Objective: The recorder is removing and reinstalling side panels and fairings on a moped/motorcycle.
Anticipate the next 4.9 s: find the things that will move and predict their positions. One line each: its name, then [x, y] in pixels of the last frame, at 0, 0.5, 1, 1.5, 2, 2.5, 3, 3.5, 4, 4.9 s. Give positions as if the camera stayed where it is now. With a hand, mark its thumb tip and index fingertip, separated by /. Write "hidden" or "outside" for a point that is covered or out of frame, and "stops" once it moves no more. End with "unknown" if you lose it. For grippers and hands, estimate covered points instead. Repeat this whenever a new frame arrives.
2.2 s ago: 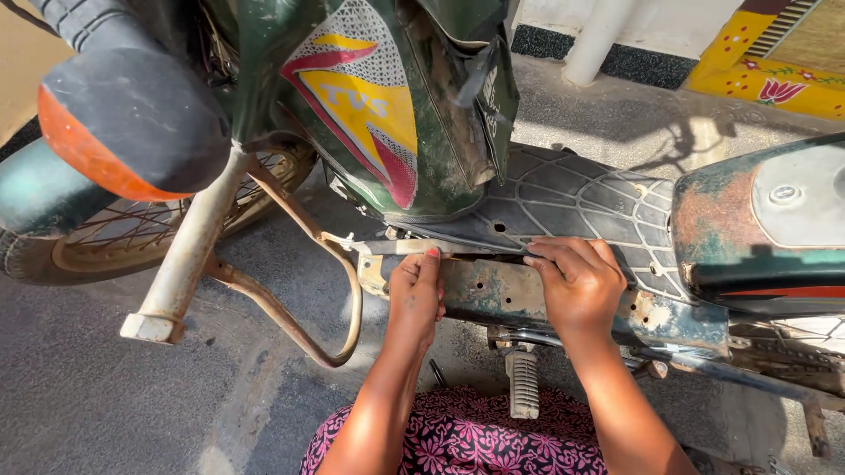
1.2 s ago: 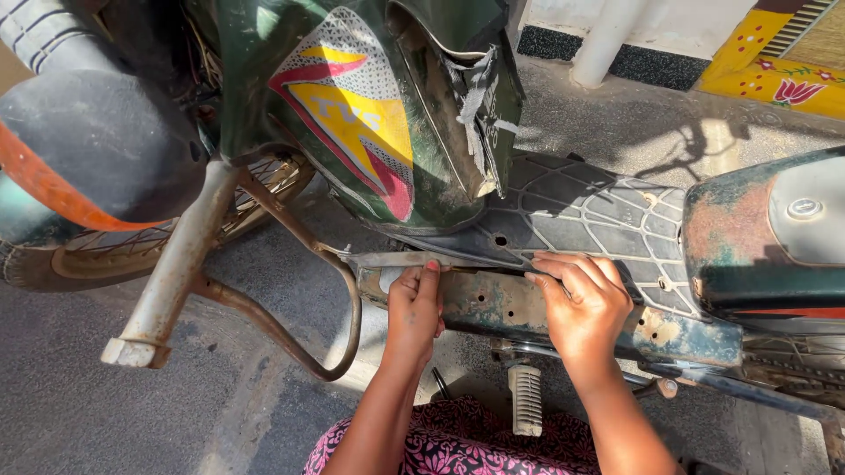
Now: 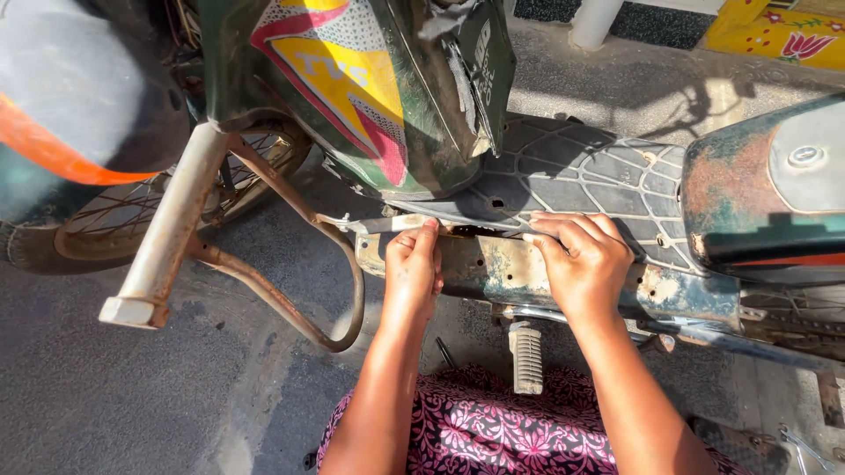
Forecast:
grey ribbed rubber floor mat: [576, 185] [565, 190] [568, 190] [566, 195] [570, 200] [579, 203] [578, 197] [579, 196] [578, 190] [576, 186]
left hand: [431, 220]/[443, 243] [431, 218]/[447, 237] [433, 217]/[443, 249] [433, 220]/[447, 241] [432, 224]/[446, 241] [432, 225]/[444, 248] [413, 235]/[420, 254] [378, 219]/[393, 247] stops
right hand: [538, 235]/[538, 227] [531, 237]/[533, 226] [526, 239]/[531, 226] [525, 247]/[516, 243] [524, 252]/[514, 247] [469, 251]/[471, 225] [469, 237]/[468, 221] [466, 250]/[471, 222] [510, 238]/[511, 228] [515, 245]/[508, 228]

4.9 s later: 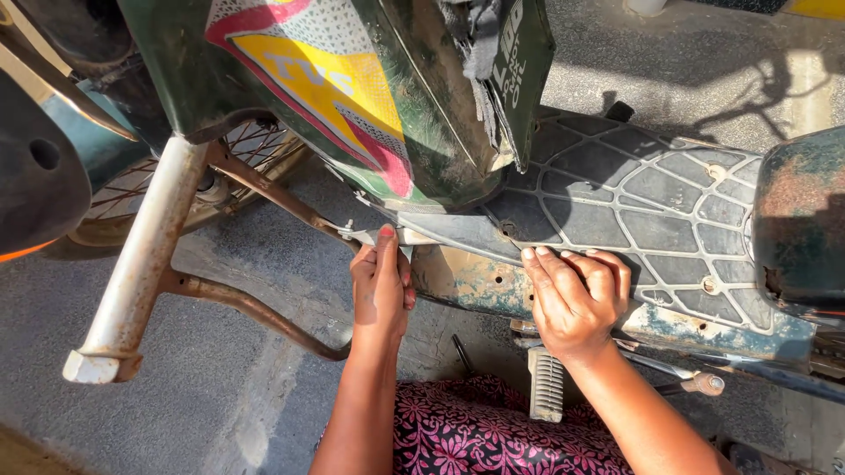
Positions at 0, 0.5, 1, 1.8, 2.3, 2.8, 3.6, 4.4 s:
grey ribbed rubber floor mat: [615, 206] [621, 208] [629, 190] [635, 211] [632, 228] [611, 214] [617, 235] [618, 227]
right hand: [536, 269]/[527, 251] [535, 274]/[528, 252] [539, 267]/[532, 250] [541, 277]/[534, 259] [554, 310]/[553, 290] [745, 324]/[709, 324] [558, 327]/[569, 329] [481, 266]/[441, 229]

